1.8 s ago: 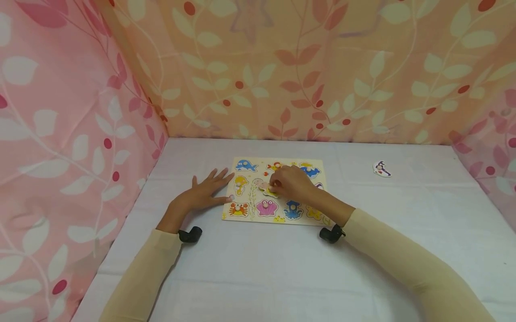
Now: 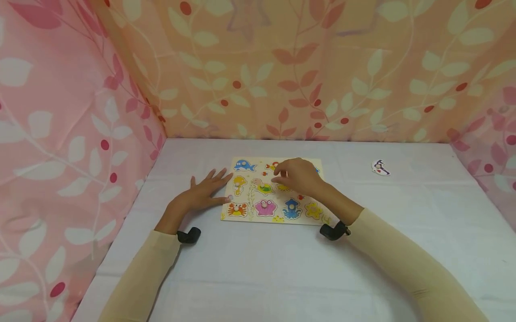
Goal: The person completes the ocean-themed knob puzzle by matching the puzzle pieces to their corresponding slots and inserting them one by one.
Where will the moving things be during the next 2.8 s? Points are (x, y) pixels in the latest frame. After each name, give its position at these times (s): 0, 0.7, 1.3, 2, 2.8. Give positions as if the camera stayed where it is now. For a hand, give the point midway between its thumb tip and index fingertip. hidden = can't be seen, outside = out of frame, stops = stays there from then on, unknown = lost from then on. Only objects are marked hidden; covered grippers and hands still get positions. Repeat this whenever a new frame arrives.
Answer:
right hand: (272, 180) (317, 165) (361, 154) (382, 156) (382, 165)

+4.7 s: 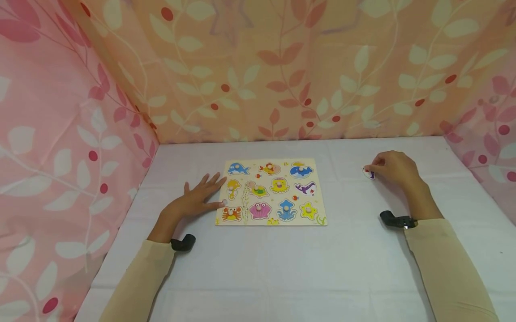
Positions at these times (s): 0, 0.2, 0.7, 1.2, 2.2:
purple and white sea animal puzzle piece: (370, 171) (370, 171) (364, 166) (357, 168) (338, 167)
right hand: (371, 169) (371, 170) (364, 168) (360, 170) (343, 170)

